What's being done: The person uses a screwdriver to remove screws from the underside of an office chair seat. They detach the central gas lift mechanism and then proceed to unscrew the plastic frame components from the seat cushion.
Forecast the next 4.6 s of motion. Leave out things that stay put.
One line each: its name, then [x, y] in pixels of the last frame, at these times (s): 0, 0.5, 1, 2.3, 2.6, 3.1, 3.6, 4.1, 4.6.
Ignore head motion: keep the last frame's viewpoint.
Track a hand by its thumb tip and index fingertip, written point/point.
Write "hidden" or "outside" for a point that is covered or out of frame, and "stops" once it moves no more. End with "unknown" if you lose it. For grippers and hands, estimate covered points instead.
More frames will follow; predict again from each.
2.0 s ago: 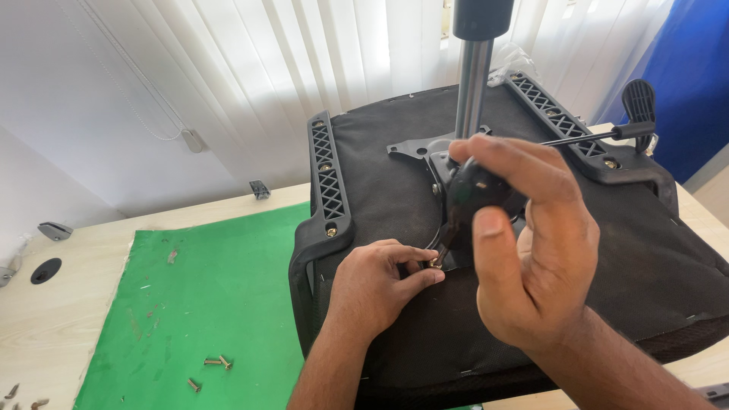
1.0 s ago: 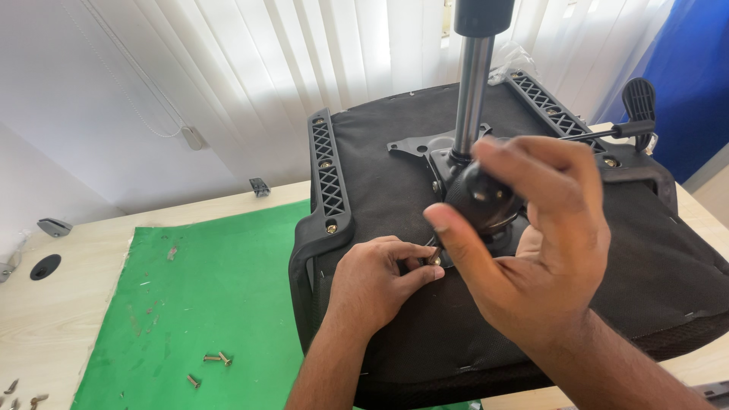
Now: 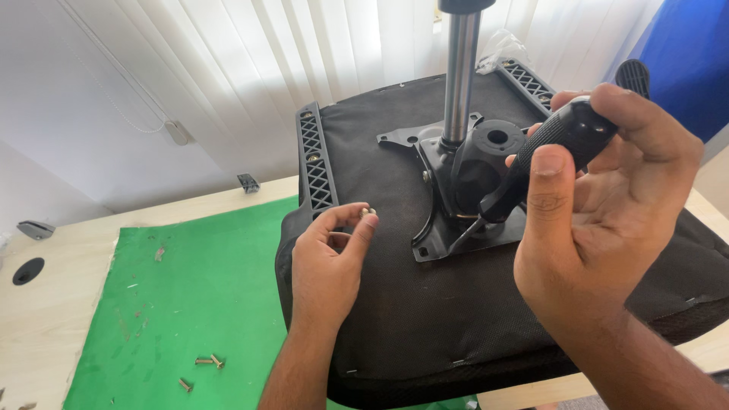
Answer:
black-handled screwdriver: [535, 166] [498, 172] [369, 198] [536, 166] [723, 154] outside outside outside outside
chair base with gas lift and mounting plate: [462, 41] [462, 41] [462, 41] [462, 41] [462, 41] [462, 41] [462, 41] [462, 41] [466, 58]
short metal screw: [369, 212] [243, 273] [257, 315] [272, 328] stops
left hand: [374, 220]/[368, 213] [238, 279]/[241, 274] [256, 317]/[252, 313] [328, 233]/[316, 217] [450, 239]/[425, 219] [551, 296]/[491, 257] [545, 281]/[474, 246] [529, 148]/[419, 114] [510, 77]/[444, 70]
right hand: [551, 166]/[609, 122] [511, 182]/[566, 135] [378, 194]/[415, 152] [557, 169]/[629, 117] outside outside outside outside outside

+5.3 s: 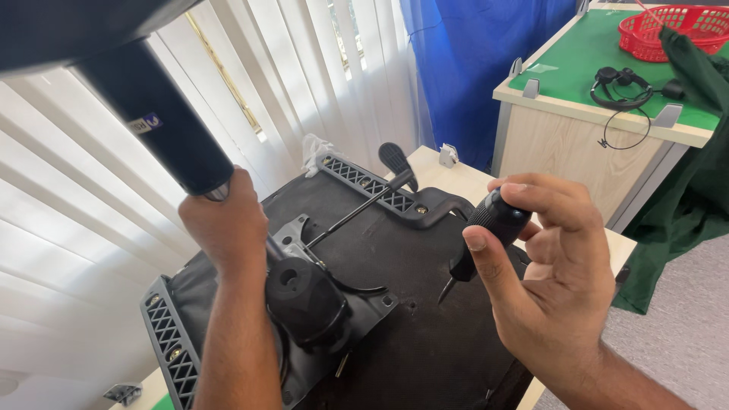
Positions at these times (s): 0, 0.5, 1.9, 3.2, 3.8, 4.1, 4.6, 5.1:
black-handled screwdriver: [481, 237] [507, 252] outside outside outside outside outside [436, 383]
chair base with gas lift and mounting plate: [216, 191] [116, 189] outside outside outside outside outside outside
left hand: [240, 169]/[247, 185] [161, 158]/[172, 181] outside outside outside outside outside outside
right hand: [471, 235]/[518, 188] [496, 248]/[547, 206] [257, 401]/[270, 377] outside outside outside outside [449, 359]/[485, 288]

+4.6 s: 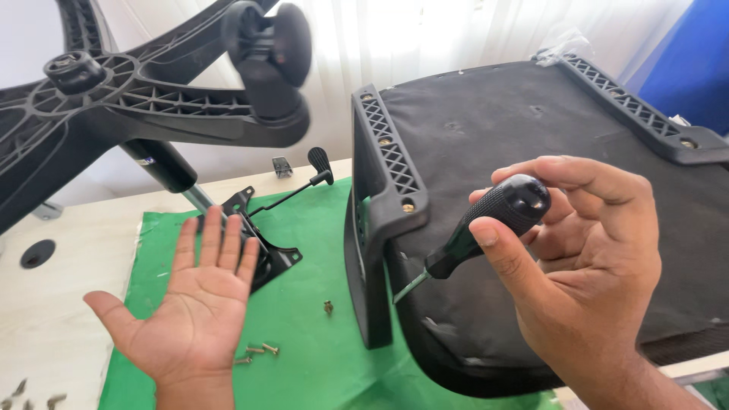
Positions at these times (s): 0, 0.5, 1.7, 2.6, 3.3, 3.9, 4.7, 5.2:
black-handled screwdriver: [472, 235] outside outside [717, 192] [711, 193] [595, 194] [563, 168] [681, 167]
long metal screw: [545, 218] [545, 218] [545, 218] [535, 230] [491, 242] [310, 304] [316, 321] [320, 330]
left hand: [83, 295]/[197, 218] [348, 264]/[409, 206] [583, 368]/[513, 262] [544, 238]/[527, 221] [489, 245]/[479, 243] [311, 305]/[307, 304] [309, 263]/[310, 304] [435, 230]/[448, 260]
right hand: [483, 223]/[548, 166] outside outside outside [667, 196]/outside [565, 208]/[661, 155] [539, 155]/[551, 156] [647, 167]/outside

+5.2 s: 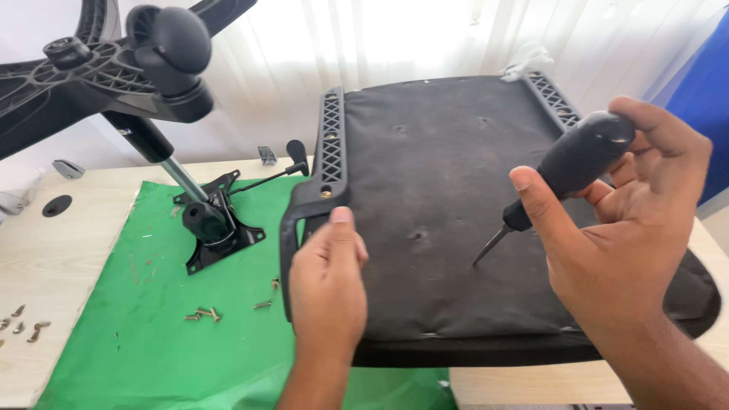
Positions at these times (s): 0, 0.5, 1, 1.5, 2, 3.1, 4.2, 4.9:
black-handled screwdriver: [551, 184] [707, 190] [673, 186] [668, 193] [662, 192] outside outside [645, 198]
left hand: [345, 217]/[362, 248] [521, 280]/[437, 212] [534, 291]/[499, 205] [342, 183]/[418, 170] [422, 182]/[451, 159] [461, 206]/[576, 173] [541, 264]/[489, 209] [545, 267]/[484, 221]
right hand: [529, 181]/[621, 120] [685, 202]/outside [655, 192]/outside [643, 215]/outside [644, 210]/outside outside outside [622, 207]/[632, 179]

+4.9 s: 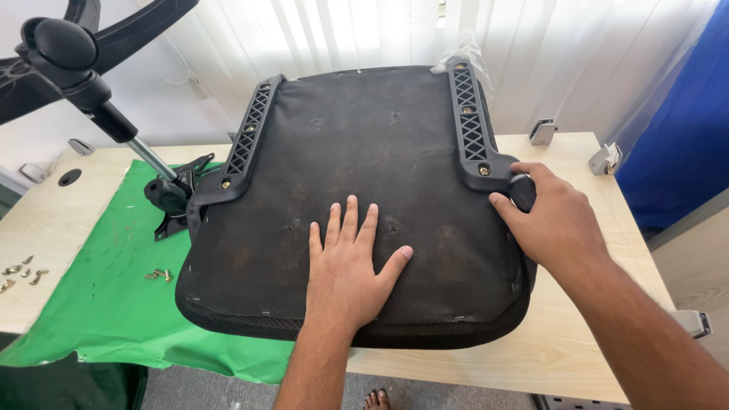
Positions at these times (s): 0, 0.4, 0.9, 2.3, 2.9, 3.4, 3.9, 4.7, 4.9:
black-handled screwdriver: [523, 191] [528, 193] [540, 204] [525, 246] [482, 301] [391, 330] [337, 330] [357, 308] [384, 265]
left hand: [406, 250]/[367, 206] [412, 256]/[367, 205] [408, 252]/[378, 195] [256, 238]/[186, 228] [257, 186]/[208, 159] [246, 147]/[225, 119] [261, 152]/[234, 149] [275, 193]/[262, 157] [309, 252]/[320, 232]
right hand: [496, 199]/[519, 173] [499, 201]/[520, 163] [500, 207]/[534, 170] [474, 250]/[503, 246] [436, 277]/[456, 294] [349, 305]/[369, 328] [290, 318]/[315, 335] [316, 305]/[341, 331] [358, 232]/[371, 263]

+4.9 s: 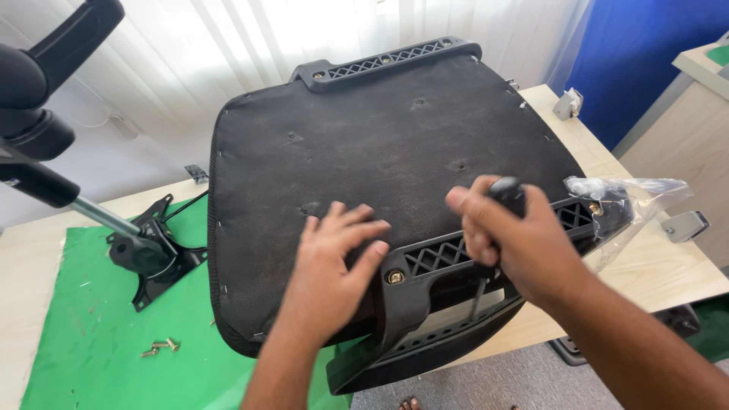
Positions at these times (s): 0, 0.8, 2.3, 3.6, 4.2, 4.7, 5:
black-handled screwdriver: [499, 222] [520, 202] [431, 179] [440, 172] [439, 167] [445, 178] [426, 178]
left hand: [383, 247]/[379, 225] [428, 294]/[404, 247] [349, 251]/[339, 222] [410, 282]/[391, 250] [416, 279]/[399, 256] [414, 271]/[404, 258] [416, 274]/[404, 260]
right hand: [456, 199]/[477, 227] [603, 121]/[550, 177] [417, 144]/[467, 139] [464, 149]/[484, 97] [473, 149]/[489, 100] [433, 154]/[490, 100] [409, 161]/[448, 101]

